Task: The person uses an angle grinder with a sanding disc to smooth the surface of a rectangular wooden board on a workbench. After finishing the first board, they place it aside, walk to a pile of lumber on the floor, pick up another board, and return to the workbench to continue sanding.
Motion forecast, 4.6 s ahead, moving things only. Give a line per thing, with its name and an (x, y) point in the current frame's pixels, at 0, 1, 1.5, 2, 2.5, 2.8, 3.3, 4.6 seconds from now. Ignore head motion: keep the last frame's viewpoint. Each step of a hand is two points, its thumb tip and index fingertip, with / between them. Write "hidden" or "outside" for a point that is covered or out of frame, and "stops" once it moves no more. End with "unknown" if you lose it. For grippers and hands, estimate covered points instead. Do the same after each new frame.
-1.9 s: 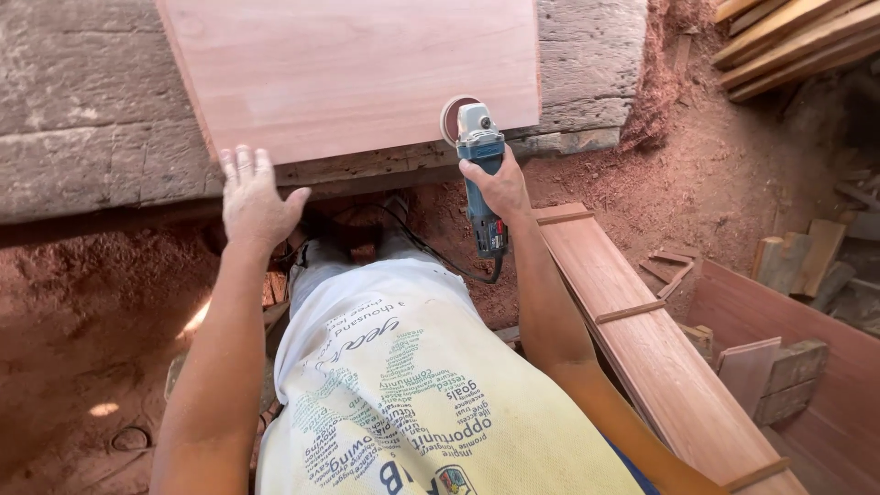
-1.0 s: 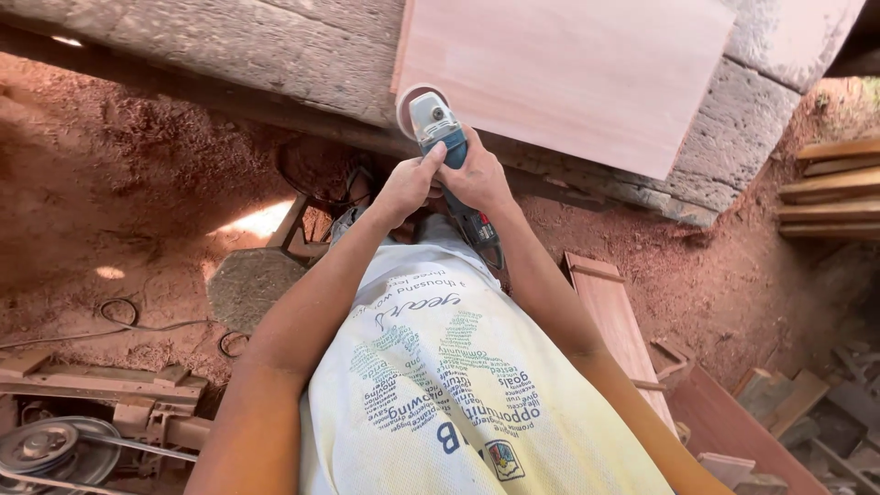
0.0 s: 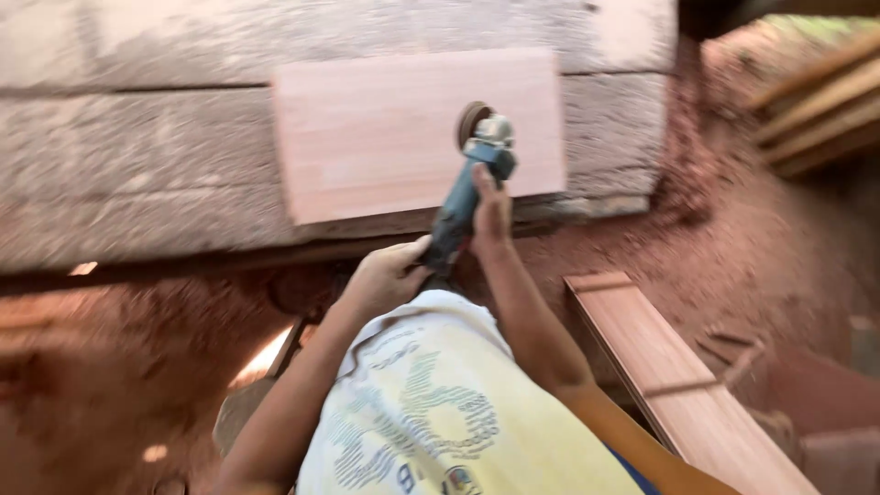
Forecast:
blue angle grinder with sanding disc: (470, 186) (551, 201) (640, 145) (625, 119) (607, 131) stops
rectangular wooden board: (417, 135) (417, 135) (417, 135) (417, 135) (385, 154) (220, 224) outside outside
left hand: (430, 270)/(434, 238) (499, 258)/(482, 209) (334, 303)/(317, 311) (322, 286)/(307, 289) (301, 271)/(264, 253) (331, 283)/(285, 219) (51, 291)/outside outside
right hand: (480, 164)/(474, 166) (544, 192)/(544, 196) (619, 157)/(653, 146) (604, 138)/(656, 130) (522, 168)/(546, 169) (491, 194)/(496, 175) outside outside

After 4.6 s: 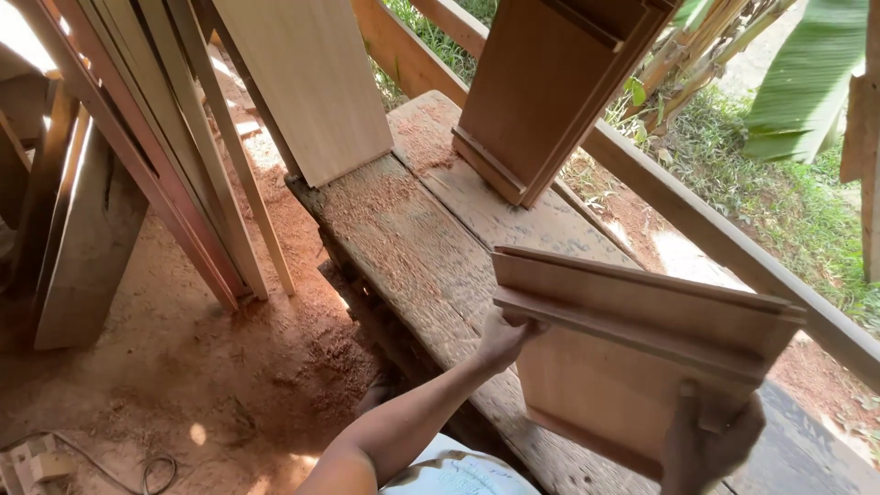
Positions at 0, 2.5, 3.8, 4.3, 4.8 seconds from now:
rectangular wooden board: (633, 371) (282, 52) hidden hidden hidden
left hand: (545, 320)/(545, 314) (260, 53)/(211, 40) (422, 328)/(423, 323) unknown

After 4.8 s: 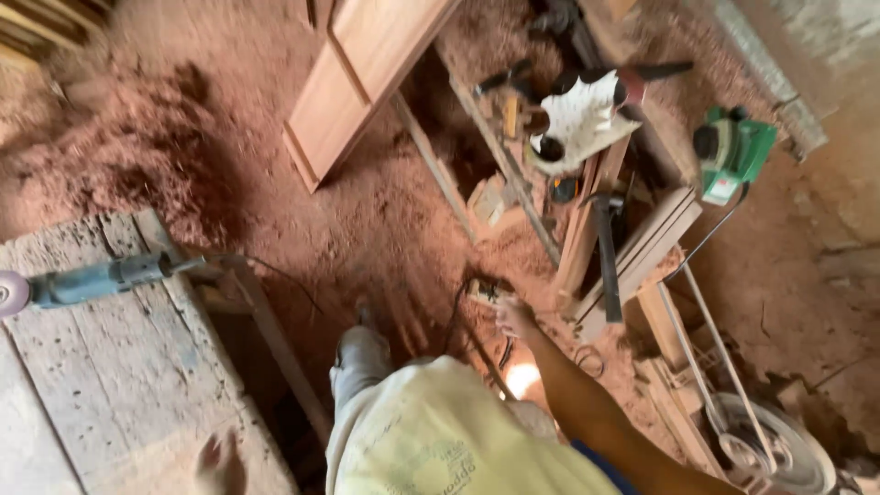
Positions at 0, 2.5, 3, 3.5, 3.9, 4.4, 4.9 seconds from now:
right hand: (494, 310)/(494, 317) outside outside outside outside outside outside

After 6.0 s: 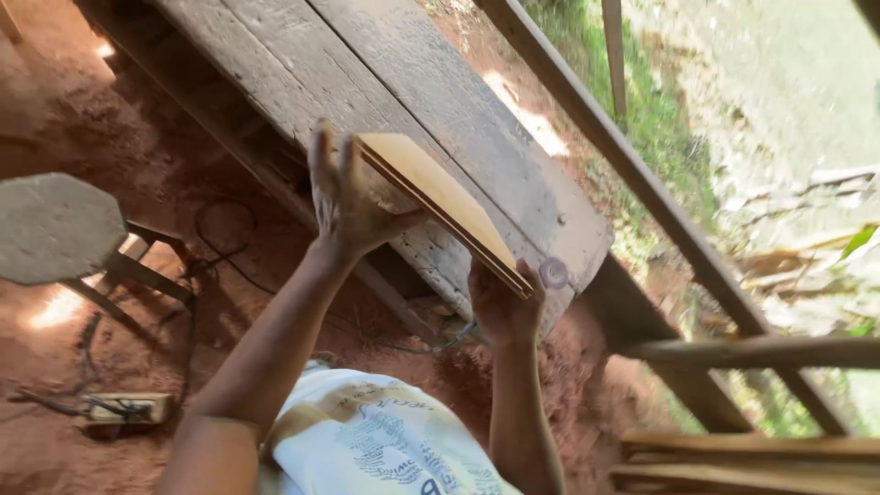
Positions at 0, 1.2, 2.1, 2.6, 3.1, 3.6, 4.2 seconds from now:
blue angle grinder with sanding disc: (547, 281) (547, 281) (547, 281) (572, 319) (708, 372) (704, 409) (628, 424)
rectangular wooden board: (433, 195) (571, 239) (621, 305) stops
left hand: (430, 209)/(350, 134) (387, 240)/(355, 233) (350, 220)/(348, 225) (479, 305)/(472, 286) (558, 403)/(551, 381) (537, 399)/(536, 405) (475, 377)/(466, 359)
right hand: (524, 256)/(489, 242) (406, 476)/(408, 481) (520, 330)/(530, 343) (525, 310)/(528, 320) (642, 387)/(629, 350) (642, 433)/(634, 375) (564, 414)/(581, 414)

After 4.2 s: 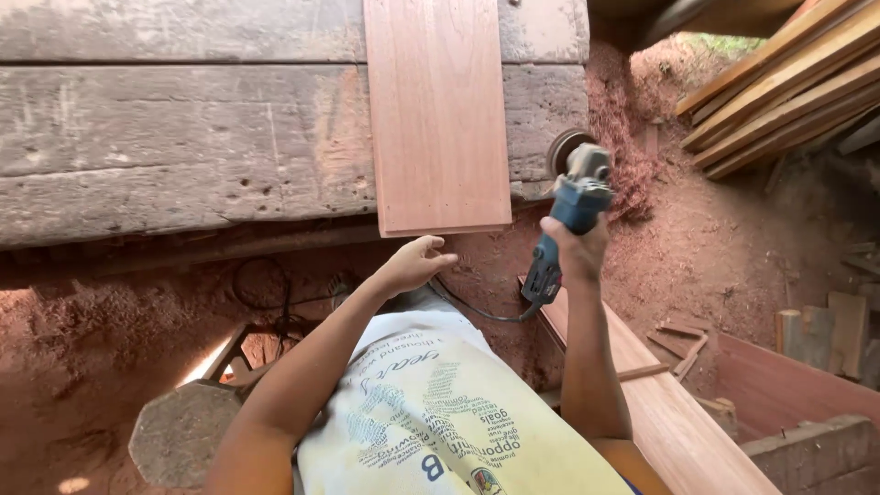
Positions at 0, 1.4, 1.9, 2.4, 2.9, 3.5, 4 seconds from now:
blue angle grinder with sanding disc: (572, 217) (473, 228) (450, 226) (427, 230) (419, 222) (460, 212) (479, 208)
left hand: (455, 259)/(443, 244) (461, 222)/(474, 236) (435, 222)/(449, 236) (411, 230)/(428, 241) (401, 217)/(418, 239) (447, 204)/(455, 228) (468, 197)/(475, 221)
right hand: (547, 217)/(567, 195) (459, 239)/(482, 220) (437, 239)/(459, 217) (412, 245)/(436, 219) (406, 234)/(430, 221) (447, 222)/(468, 210) (467, 215)/(486, 207)

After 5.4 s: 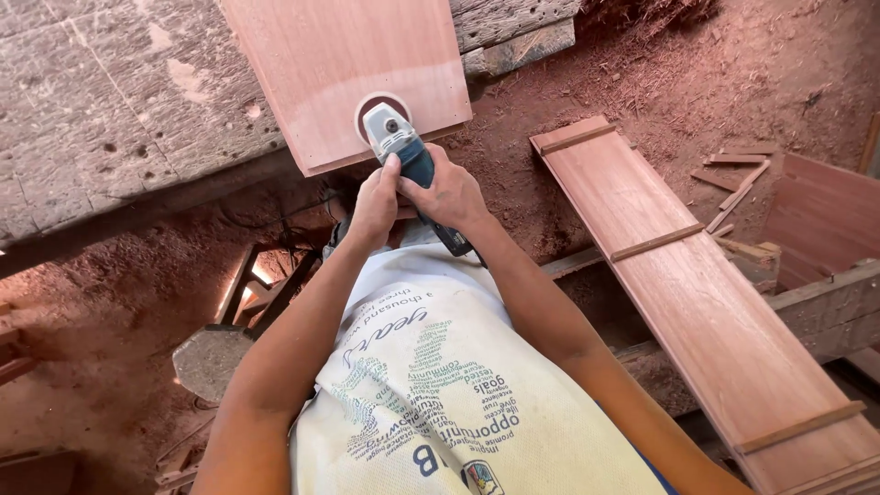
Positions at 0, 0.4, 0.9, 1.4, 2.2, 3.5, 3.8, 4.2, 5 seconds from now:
blue angle grinder with sanding disc: (408, 158) (482, 149) (543, 129) (516, 123) (481, 128) (563, 130) (591, 132) (545, 127) (455, 154)
left hand: (392, 157)/(414, 170) (467, 142)/(478, 164) (536, 121)/(520, 152) (509, 107)/(508, 138) (463, 126)/(477, 145) (555, 117)/(561, 149) (591, 112)/(585, 152) (540, 116)/(544, 149) (440, 159)/(461, 171)
right hand: (399, 181)/(424, 146) (467, 166)/(493, 145) (530, 143)/(544, 128) (506, 133)/(529, 93) (471, 147)/(482, 96) (550, 141)/(567, 105) (581, 136)/(591, 115) (537, 139)/(551, 106) (448, 176)/(462, 115)

